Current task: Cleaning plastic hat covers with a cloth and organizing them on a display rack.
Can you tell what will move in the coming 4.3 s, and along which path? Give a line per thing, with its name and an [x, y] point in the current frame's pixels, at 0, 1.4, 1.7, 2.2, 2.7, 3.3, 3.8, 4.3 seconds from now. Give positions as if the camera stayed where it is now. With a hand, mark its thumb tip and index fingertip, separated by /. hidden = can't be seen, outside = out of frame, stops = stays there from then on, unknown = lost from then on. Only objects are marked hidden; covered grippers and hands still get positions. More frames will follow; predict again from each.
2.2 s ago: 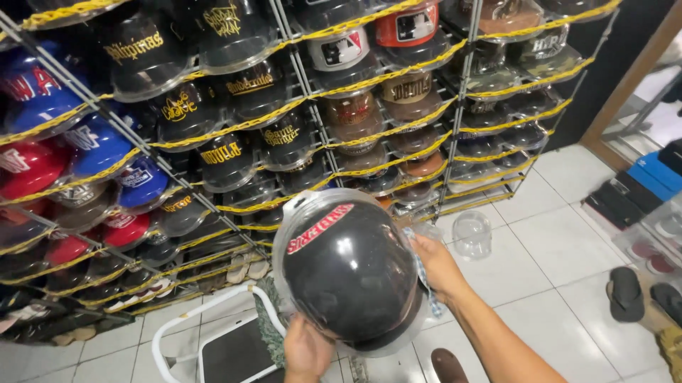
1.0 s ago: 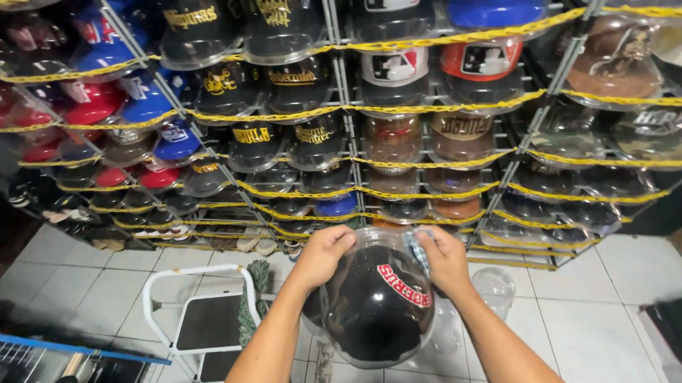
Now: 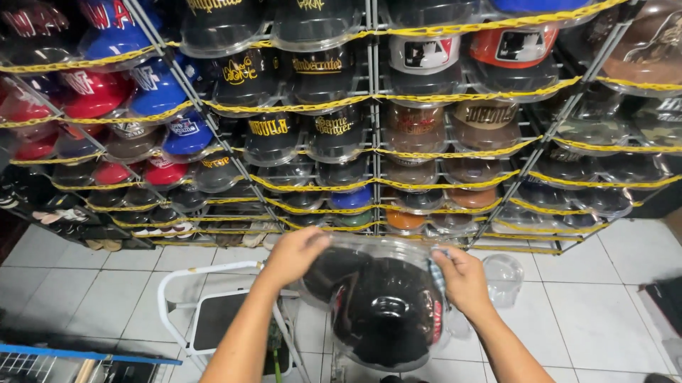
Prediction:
black cap with red logo in clear cover: [378, 303] [349, 281] [340, 290] [343, 307] [363, 285] [397, 303] [391, 307] [367, 305]
blue checkered cloth: [438, 277] [414, 246] [414, 254] [392, 255] [437, 257] [425, 257] [422, 259] [408, 222]
left hand: [331, 242]/[329, 243] [312, 234]/[319, 236] [308, 236]/[314, 249] [351, 241]/[352, 250] [333, 225]/[332, 235] [415, 242]/[399, 244] [377, 241]/[371, 256] [296, 327]/[318, 293]
right hand: [436, 254]/[430, 255] [409, 220]/[404, 225] [406, 228]/[403, 235] [381, 243]/[379, 240] [431, 237]/[429, 235] [415, 237]/[411, 238] [404, 238]/[401, 237] [398, 217]/[396, 222]

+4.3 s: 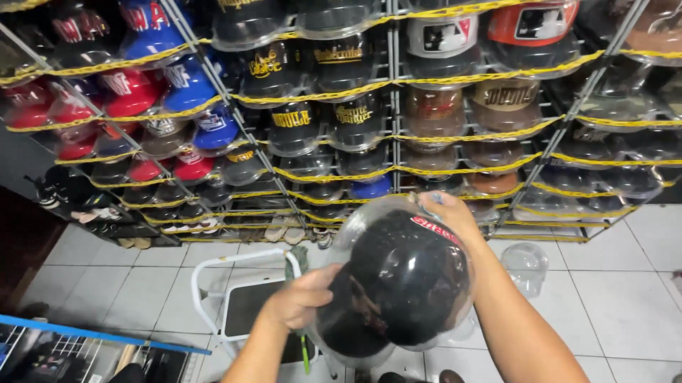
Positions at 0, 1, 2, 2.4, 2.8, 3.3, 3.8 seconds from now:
black cap with red logo in clear cover: [396, 279] [355, 264] [373, 235] [386, 234] [366, 210] [370, 224] [382, 213]
blue checkered cloth: [434, 199] [345, 272] [396, 218] [447, 188] [334, 229] [439, 222] [436, 224]
left hand: [330, 299]/[348, 269] [357, 323]/[341, 287] [414, 283]/[386, 260] [404, 278]/[373, 252] [356, 260]/[344, 243] [316, 249]/[335, 233] [349, 249]/[353, 244]
right hand: [424, 193]/[421, 200] [351, 294]/[340, 271] [415, 204]/[405, 191] [468, 190]/[470, 179] [361, 259]/[342, 234] [431, 232]/[412, 234] [424, 221]/[424, 217]

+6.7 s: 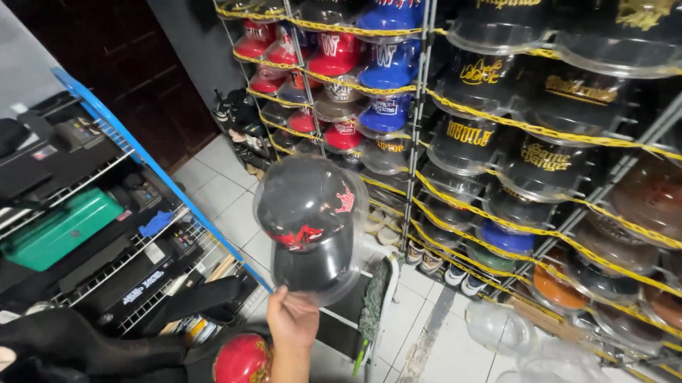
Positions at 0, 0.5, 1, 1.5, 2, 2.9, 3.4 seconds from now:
black cap with red logo in clear cover: [311, 226] [305, 204] [305, 137] outside outside outside outside
blue checkered cloth: hidden hidden hidden [318, 16] outside outside outside
left hand: [287, 288]/[298, 305] [283, 258]/[281, 237] [285, 196]/[282, 176] outside outside outside outside

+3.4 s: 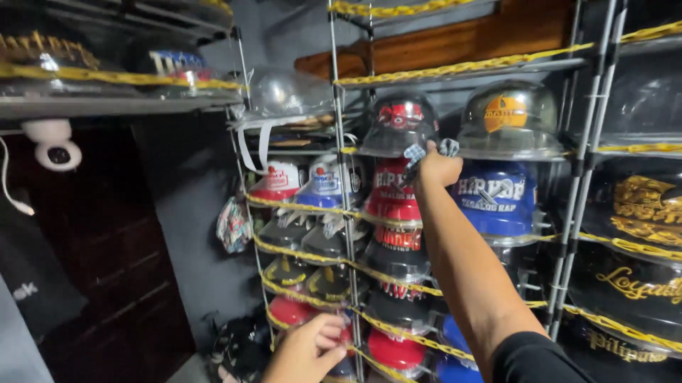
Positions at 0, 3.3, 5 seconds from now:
blue checkered cloth: [426, 155] outside hidden
left hand: [347, 351]/[346, 324] outside unknown
right hand: [430, 142]/[446, 155] outside unknown

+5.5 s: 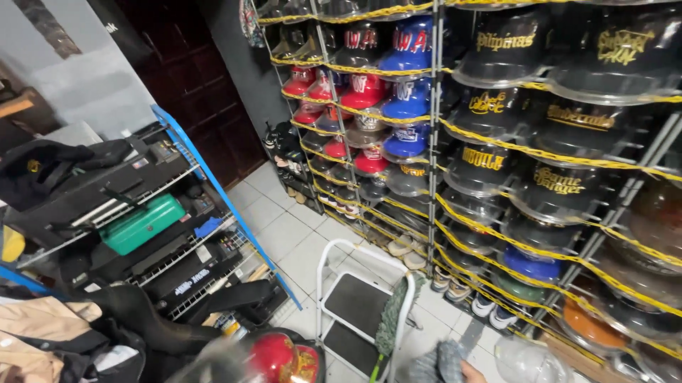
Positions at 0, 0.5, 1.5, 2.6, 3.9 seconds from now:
blue checkered cloth: hidden [499, 296] [511, 324] [633, 372] [567, 362]
olive cap with yellow logo and black brim in clear cover: hidden [431, 327] [460, 359] outside [466, 302]

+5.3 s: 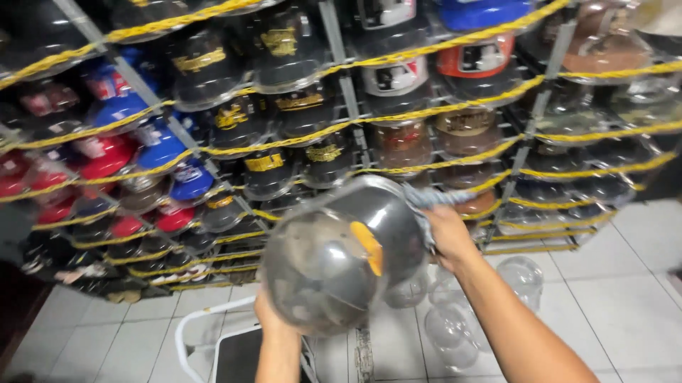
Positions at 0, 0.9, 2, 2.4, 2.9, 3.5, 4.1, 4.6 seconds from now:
blue checkered cloth: [432, 204] [360, 344] [379, 319] [394, 298] [427, 273] [404, 258] [380, 274] [304, 310]
olive cap with yellow logo and black brim in clear cover: [343, 255] [310, 301] [301, 349] [313, 337] [350, 327] [328, 338] [294, 379] [320, 382]
left hand: [292, 258]/[308, 263] [236, 346]/[256, 328] outside/[243, 376] [255, 377]/[270, 357] [287, 357]/[289, 342] [248, 330]/[260, 329] [246, 368]/[262, 359] [295, 380]/[292, 340]
right hand: [409, 210]/[412, 219] [361, 338]/[366, 354] [377, 324]/[375, 346] [386, 297]/[391, 322] [423, 280]/[428, 299] [391, 272]/[388, 282] [374, 292]/[366, 289] [302, 328]/[316, 344]

